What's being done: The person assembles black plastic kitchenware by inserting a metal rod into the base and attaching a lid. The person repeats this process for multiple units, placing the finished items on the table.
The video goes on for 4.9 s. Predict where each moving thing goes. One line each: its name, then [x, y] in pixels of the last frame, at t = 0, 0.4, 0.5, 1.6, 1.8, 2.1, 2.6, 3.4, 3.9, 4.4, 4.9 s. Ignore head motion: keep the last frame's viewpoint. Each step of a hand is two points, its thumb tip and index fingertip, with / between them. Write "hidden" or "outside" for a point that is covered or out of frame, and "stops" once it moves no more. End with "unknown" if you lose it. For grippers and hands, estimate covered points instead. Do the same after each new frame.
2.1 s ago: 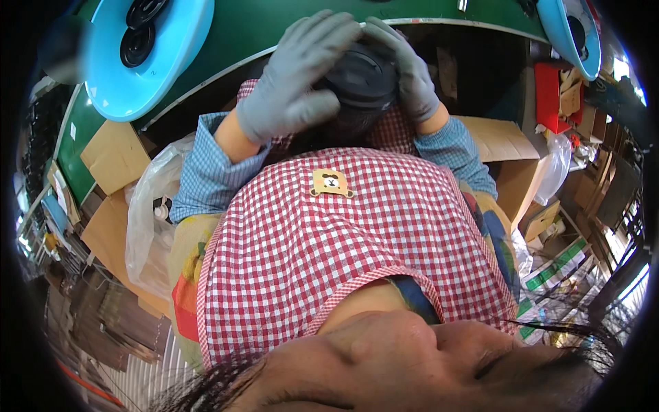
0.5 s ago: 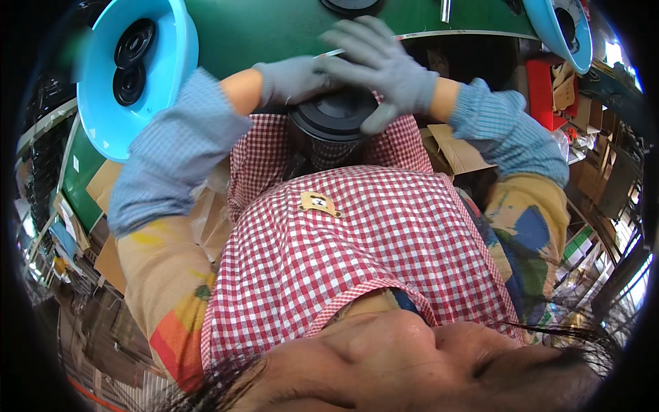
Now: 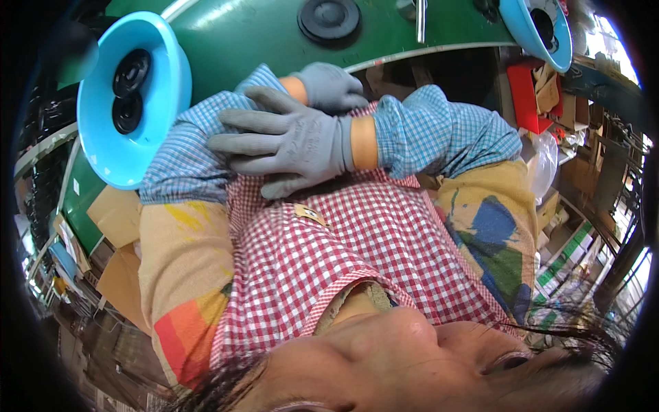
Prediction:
black thermos jug: [312, 177] [306, 187] [328, 168] [328, 168] [328, 168] [328, 168] [328, 168] [328, 168] [328, 168] [328, 168] [308, 175]
metal T-handle wrench: [420, 15] [420, 15] [420, 15] [328, 116] [328, 110] [328, 114] [319, 127] [307, 105] [331, 122] outside outside
round black base cap: [313, 162] [309, 181] [313, 148] [333, 147] [331, 142] [330, 148] [318, 144] [330, 154] [338, 161] [327, 126] hidden
left hand: [353, 100]/[350, 92] [346, 106]/[343, 102] [332, 84]/[332, 77] [312, 149]/[298, 127] [301, 136]/[299, 113] [285, 118]/[295, 111] [317, 89]/[317, 77] [396, 143]/[375, 138] [296, 160]/[284, 162] [289, 199]/[275, 179] [220, 228]/[217, 211]
right hand: [279, 193]/[241, 165] [276, 182]/[242, 159] [294, 116]/[279, 83] [345, 98]/[308, 94] [344, 104]/[306, 92] [352, 135]/[315, 97] [323, 146]/[278, 101] [294, 75]/[294, 99] [341, 122]/[349, 115] outside/[430, 1] [303, 189]/[270, 176]

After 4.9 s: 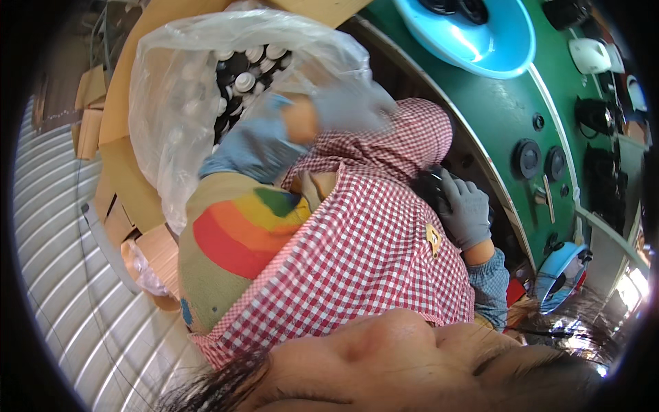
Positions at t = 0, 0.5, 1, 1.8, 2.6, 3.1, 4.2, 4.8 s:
black thermos jug: [438, 194] [495, 170] [485, 167] [459, 159] [446, 146] [453, 143] hidden hidden
black and white stopper lid: hidden hidden [365, 137] [446, 128] [441, 119] [454, 122] hidden hidden
left hand: [379, 130]/[384, 117] [270, 96]/[257, 75] [387, 175]/[418, 135] [475, 182]/[497, 122] [464, 166]/[505, 142] [474, 159]/[506, 168] [521, 159]/[542, 144] [519, 156]/[538, 143]
right hand: [441, 200]/[444, 169] [524, 189]/[530, 177] [528, 183]/[532, 177] [503, 170]/[510, 166] [502, 169]/[509, 161] [512, 171]/[518, 166] unknown

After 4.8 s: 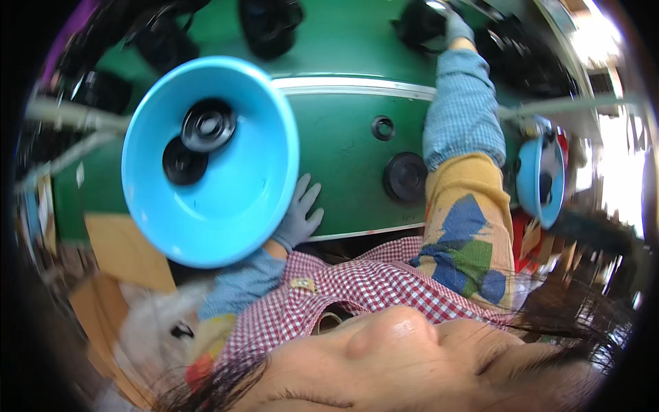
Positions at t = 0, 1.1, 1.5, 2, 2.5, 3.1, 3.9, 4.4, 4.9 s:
black thermos jug: [422, 25] [249, 329] [199, 309] [199, 307] [215, 314] [247, 307] [284, 316] [287, 317] [290, 306]
round black base cap: [209, 125] [209, 125] [209, 135] [307, 161] [366, 283] [351, 243] [327, 268] [334, 273] [331, 257]
left hand: [294, 215]/[290, 190] [239, 331]/[237, 285] [225, 351]/[219, 319] [234, 367]/[226, 342] [213, 327]/[208, 301] [248, 313]/[245, 290] [278, 317]/[280, 297] [259, 318]/[256, 300] [237, 309]/[240, 287]
right hand: [401, 4]/[411, 11] [221, 323]/[209, 309] [198, 185]/[172, 147] [273, 181]/[250, 172] [361, 325]/[344, 292] [371, 306]/[341, 250] [348, 344]/[316, 283] [355, 343]/[333, 286] [332, 291]/[325, 262]

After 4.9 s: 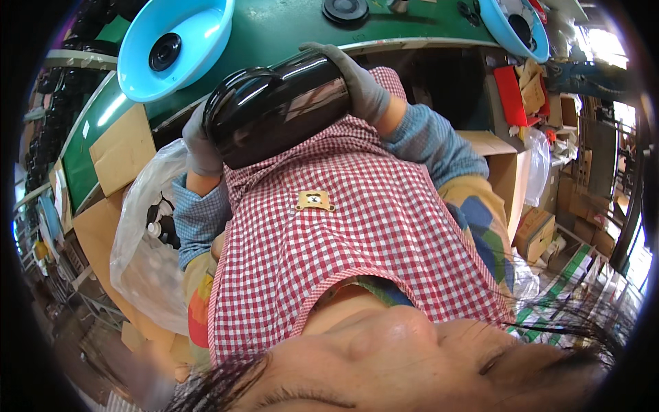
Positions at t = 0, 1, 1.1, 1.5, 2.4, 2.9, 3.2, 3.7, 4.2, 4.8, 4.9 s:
black thermos jug: [278, 108] [283, 90] [286, 106] [330, 105] [328, 102] [320, 109] [321, 88] [315, 121] [316, 106] stops
metal T-handle wrench: [398, 4] [398, 4] [398, 4] hidden hidden hidden hidden [395, 20] [313, 68] [324, 83] [319, 79]
round black base cap: [342, 80] [344, 71] hidden hidden hidden hidden [334, 41] [317, 77] [304, 60] [319, 56] [314, 50]
left hand: [220, 110]/[227, 89] [224, 82]/[230, 70] [261, 84]/[260, 68] [326, 156]/[329, 98] [322, 129]/[320, 89] [293, 124]/[290, 118] [294, 141]/[290, 125] [284, 133]/[278, 130] [281, 66]/[288, 51] [298, 83]/[290, 91] [296, 81]/[290, 89]
right hand: [321, 83]/[313, 48] [348, 47]/[319, 25] [343, 45]/[338, 7] [360, 113]/[331, 68] [344, 112]/[331, 80] [317, 100]/[301, 69] [335, 75]/[338, 45] [403, 12]/[404, 1] [338, 74]/[324, 57] [340, 82]/[317, 71] [338, 84]/[311, 66]

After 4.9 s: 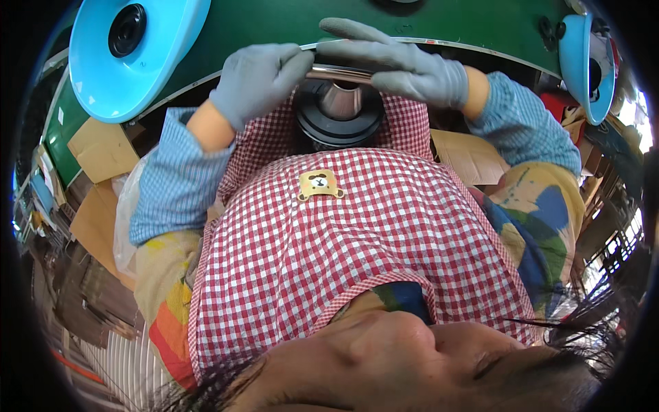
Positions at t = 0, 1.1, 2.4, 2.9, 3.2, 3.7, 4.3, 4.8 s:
black thermos jug: [338, 134] [338, 134] [338, 134] [338, 134] [338, 134] [279, 122] [361, 45] [289, 35]
metal T-handle wrench: [341, 79] [317, 60] [321, 79] [367, 18] outside outside stops
black and white stopper lid: hidden hidden hidden hidden hidden hidden [195, 173] [166, 187]
round black base cap: [339, 111] [258, 41] [299, 88] [315, 108] [315, 108] [253, 112] hidden hidden
left hand: [309, 63]/[299, 66] [388, 151]/[372, 139] [289, 83]/[306, 74] [285, 32]/outside [237, 140]/[239, 123] [155, 191]/[153, 187] [193, 169]/[191, 163] [179, 197]/[149, 168]
right hand: [366, 85]/[331, 55] [307, 50]/[297, 52] [336, 109]/[361, 94] [392, 44]/[398, 39] outside [355, 78]/[330, 28] outside [379, 3]/outside

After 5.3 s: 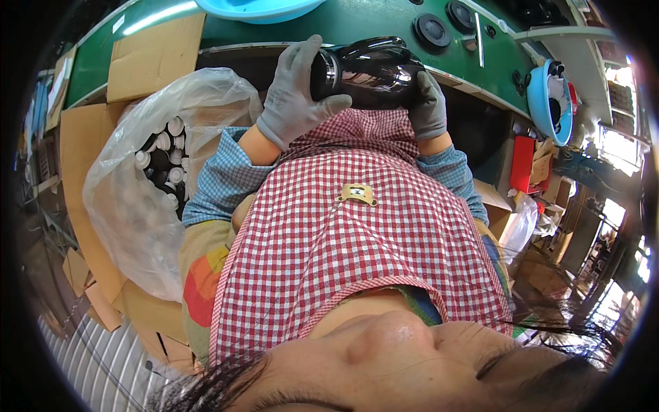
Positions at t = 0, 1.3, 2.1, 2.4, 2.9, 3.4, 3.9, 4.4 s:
black thermos jug: [376, 77] [379, 93] [417, 110] [424, 89] [463, 64] hidden outside hidden
black and white stopper lid: [325, 75] [330, 100] [303, 62] [345, 62] [354, 25] hidden hidden hidden
round black base cap: [420, 82] hidden [515, 153] hidden hidden hidden hidden hidden
left hand: [352, 109]/[316, 39] [331, 130]/[340, 55] [317, 58]/[314, 28] [366, 108]/[374, 24] [382, 53]/outside unknown
right hand: [422, 73]/[409, 64] [429, 76]/[422, 63] [425, 110]/[468, 71] [436, 67]/[414, 50] [456, 79]/[439, 51] [482, 16]/[487, 1] outside [548, 8]/outside

